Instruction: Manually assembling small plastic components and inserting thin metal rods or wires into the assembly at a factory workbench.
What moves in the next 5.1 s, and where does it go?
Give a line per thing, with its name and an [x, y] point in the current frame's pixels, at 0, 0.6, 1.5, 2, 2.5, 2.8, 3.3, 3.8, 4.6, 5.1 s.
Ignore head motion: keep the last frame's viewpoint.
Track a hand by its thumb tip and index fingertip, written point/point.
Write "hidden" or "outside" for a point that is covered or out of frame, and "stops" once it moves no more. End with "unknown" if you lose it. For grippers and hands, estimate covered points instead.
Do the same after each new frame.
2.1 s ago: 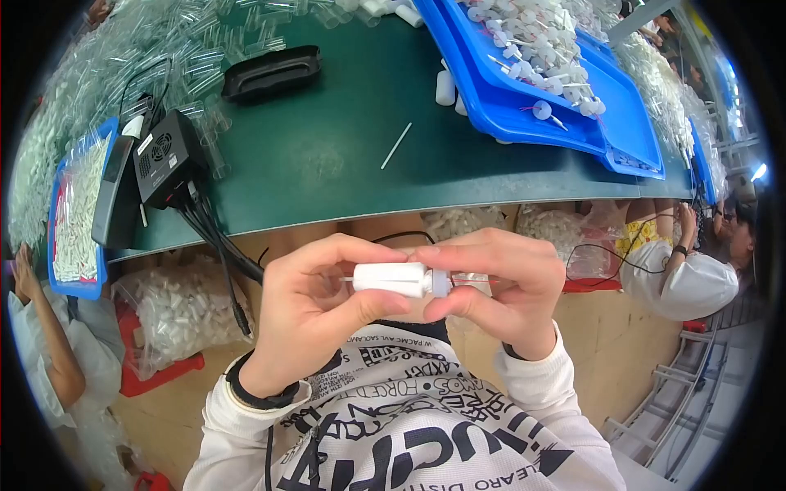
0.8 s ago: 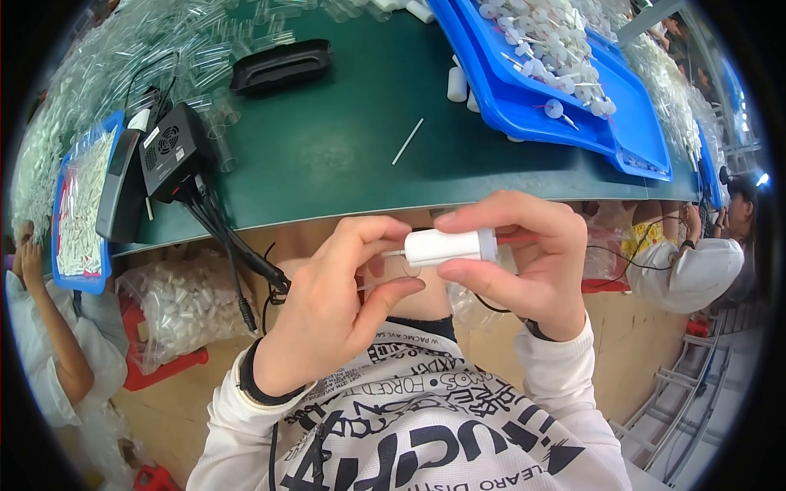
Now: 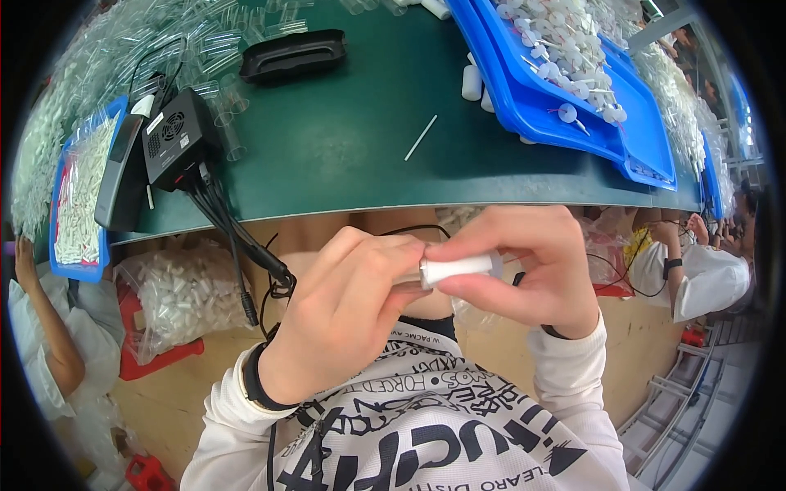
white foam cylinder: [454, 268] [448, 257] [416, 288] [409, 302] [389, 276] [393, 287] [402, 305] [410, 310] [420, 317] [413, 314]
translucent cap with wick and wires: [496, 264] [485, 254] [445, 279] [447, 288] [430, 266] [435, 270] [436, 294] [442, 298] [451, 306] [433, 307]
clear plastic tube: [407, 279] [405, 274] [411, 290] [404, 303] [386, 277] [389, 288] [400, 306] [408, 311] [418, 318] [411, 315]
left hand: [412, 280]/[417, 243] [407, 279]/[413, 243] [415, 297]/[416, 264] [422, 316]/[413, 267] [399, 294]/[402, 248] [408, 302]/[396, 257] [415, 313]/[412, 280] [414, 321]/[412, 282] [422, 332]/[419, 290] [407, 319]/[418, 290]
right hand: [451, 285]/[443, 256] [445, 275]/[443, 262] [441, 294]/[434, 251] [446, 296]/[449, 273] [446, 284]/[438, 247] [444, 281]/[436, 247] [441, 302]/[436, 283] [445, 308]/[449, 285] [449, 313]/[450, 286] [434, 305]/[433, 290]

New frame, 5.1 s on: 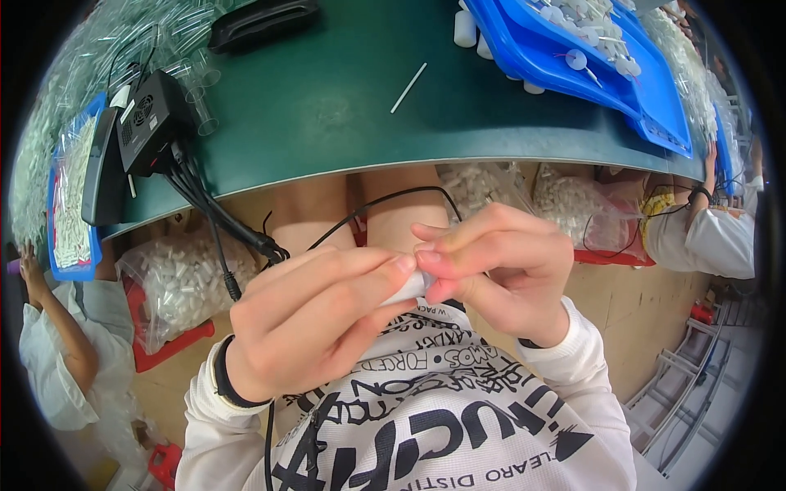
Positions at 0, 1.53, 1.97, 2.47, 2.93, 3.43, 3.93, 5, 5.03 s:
white foam cylinder: [404, 290] [396, 272] [400, 282] [426, 245] [464, 264] [456, 283] [426, 285] [441, 235] [446, 234]
translucent cap with wick and wires: [427, 281] [422, 267] [420, 280] [472, 238] [511, 258] [506, 292] [467, 282] [476, 228] [481, 229]
clear plastic tube: [402, 291] [395, 272] [397, 282] [423, 246] [461, 265] [452, 283] [423, 286] [438, 236] [444, 235]
left hand: [399, 295]/[407, 261] [382, 268]/[403, 265] [387, 270]/[403, 268] [375, 272]/[371, 224] [396, 287]/[403, 260] [410, 311]/[407, 272] [430, 311]/[428, 258] [441, 251]/[447, 223] [446, 249]/[451, 223]
right hand: [430, 279]/[427, 261] [458, 239]/[440, 205] [429, 283]/[413, 258] [455, 262]/[467, 211] [484, 275]/[512, 238] [487, 296]/[529, 243] [482, 290]/[487, 231] [511, 208]/[457, 203] [512, 212]/[454, 202]

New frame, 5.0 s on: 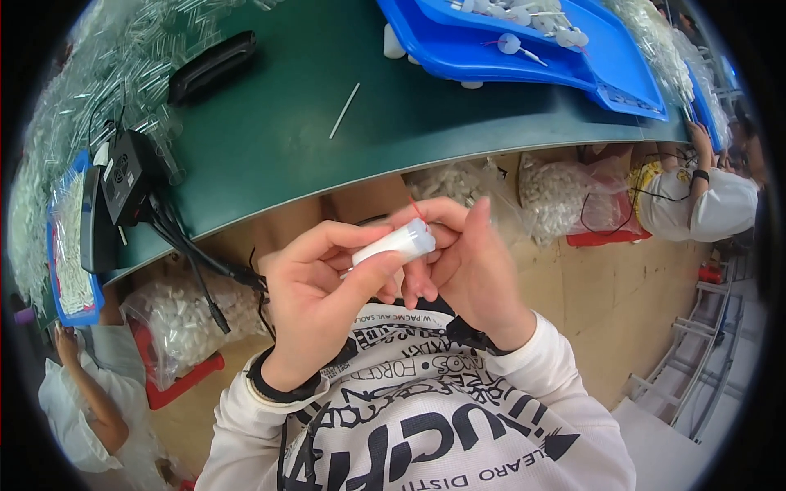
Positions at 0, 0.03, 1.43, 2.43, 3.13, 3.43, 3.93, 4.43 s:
white foam cylinder: hidden hidden hidden hidden [337, 111] [361, 151] [379, 193] [388, 209]
translucent cap with wick and wires: hidden hidden hidden outside [589, 102] [541, 94] [444, 162] [450, 179]
clear plastic tube: hidden hidden hidden hidden [193, 204] [242, 217] [293, 265] [312, 292]
left hand: [387, 263]/[390, 236] [393, 260]/[395, 234] [229, 54]/[224, 28] outside [302, 165]/[256, 93] [343, 197]/[311, 138] [364, 216]/[332, 196] [360, 235]/[351, 214]
right hand: [450, 210]/[397, 214] [451, 213]/[395, 213] outside outside [550, 143]/[591, 45] [506, 131]/[526, 47] [441, 191]/[452, 146] [441, 192]/[468, 164]

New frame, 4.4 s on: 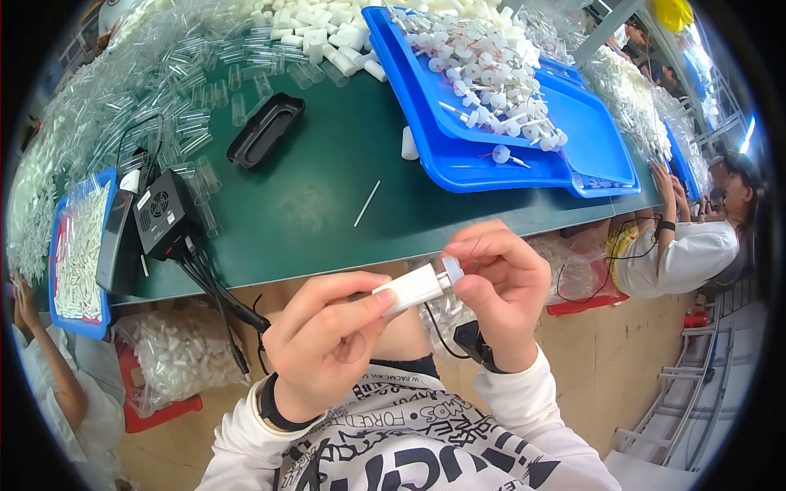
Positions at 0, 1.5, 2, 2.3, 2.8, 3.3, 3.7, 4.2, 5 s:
white foam cylinder: [409, 290] [421, 291] [419, 301] [393, 283] [392, 297] [384, 311] [404, 307] [385, 295] [363, 293]
translucent cap with wick and wires: [453, 271] [465, 285] [458, 294] [428, 266] [419, 287] [412, 298] [422, 299] [406, 290] [381, 282]
clear plastic tube: [349, 344] [369, 304] [372, 314] [359, 303] [379, 304] [377, 314] [403, 307] [378, 295] [352, 292]
left hand: [385, 305]/[387, 291] [401, 319]/[390, 274] [393, 323]/[392, 285] [388, 308]/[375, 266] [390, 306]/[390, 264] [398, 317]/[394, 280] [405, 314]/[407, 291] [394, 299]/[393, 268] [365, 297]/[366, 263]
right hand: [447, 280]/[466, 261] [423, 321]/[423, 270] [422, 315]/[420, 282] [428, 305]/[421, 264] [428, 300]/[426, 274] [417, 305]/[417, 290] [424, 307]/[422, 292] [424, 305]/[413, 278] [409, 301]/[398, 265]

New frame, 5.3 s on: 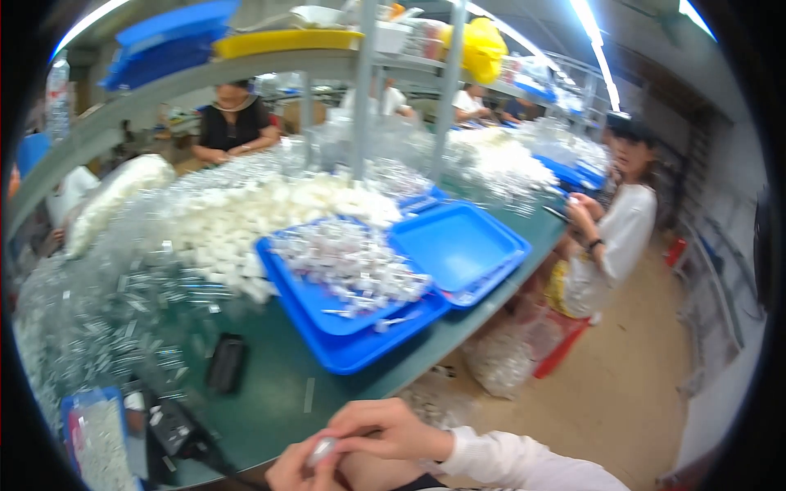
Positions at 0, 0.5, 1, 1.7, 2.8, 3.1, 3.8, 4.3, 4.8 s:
white foam cylinder: [319, 454] [329, 456] [325, 460] [340, 455] [343, 463] [342, 465] [346, 460] [345, 466] [347, 460]
translucent cap with wick and wires: [327, 444] [336, 448] [336, 451] [352, 447] [355, 455] [354, 457] [358, 449] stops
clear plastic tube: [318, 455] [328, 458] [322, 461] [336, 456] [339, 464] [339, 466] [344, 460] [343, 467] [346, 461]
left hand: [331, 452]/[326, 437] [339, 458]/[332, 441] [337, 459]/[327, 446] [348, 454]/[339, 442] [350, 463]/[346, 452] [351, 464]/[345, 453] [357, 458]/[349, 445] stops
right hand: [342, 447]/[336, 435] [348, 449]/[339, 440] [350, 455]/[347, 446] [360, 455]/[350, 440] [366, 459]/[356, 448] stops

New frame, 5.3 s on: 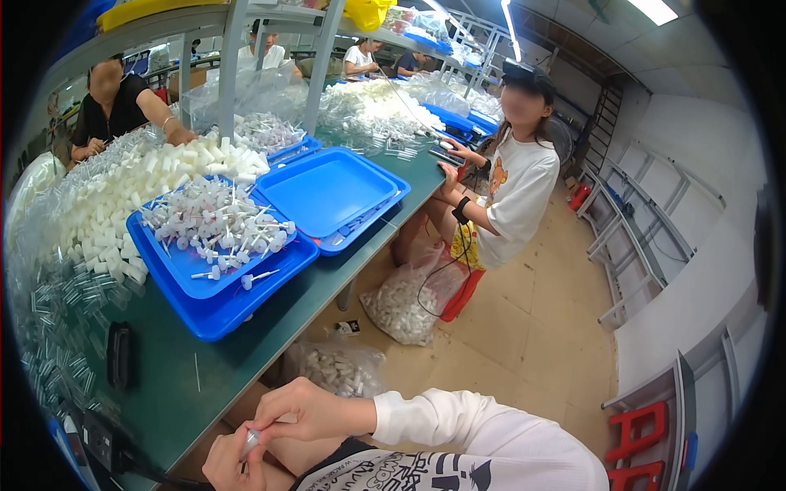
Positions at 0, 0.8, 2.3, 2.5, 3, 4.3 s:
translucent cap with wick and wires: [253, 437] [249, 424] [256, 422] [257, 427] [247, 430] [232, 429]
left hand: [258, 444]/[249, 426] [253, 433]/[240, 418] [263, 431]/[253, 414] [264, 430]/[252, 419] [255, 430]/[243, 424] [233, 424]/[228, 419]
right hand: [266, 438]/[260, 429] [258, 427]/[250, 415] [259, 424]/[253, 407] [287, 382]/[279, 330] [346, 345]/[344, 280] [296, 487]/[295, 474]

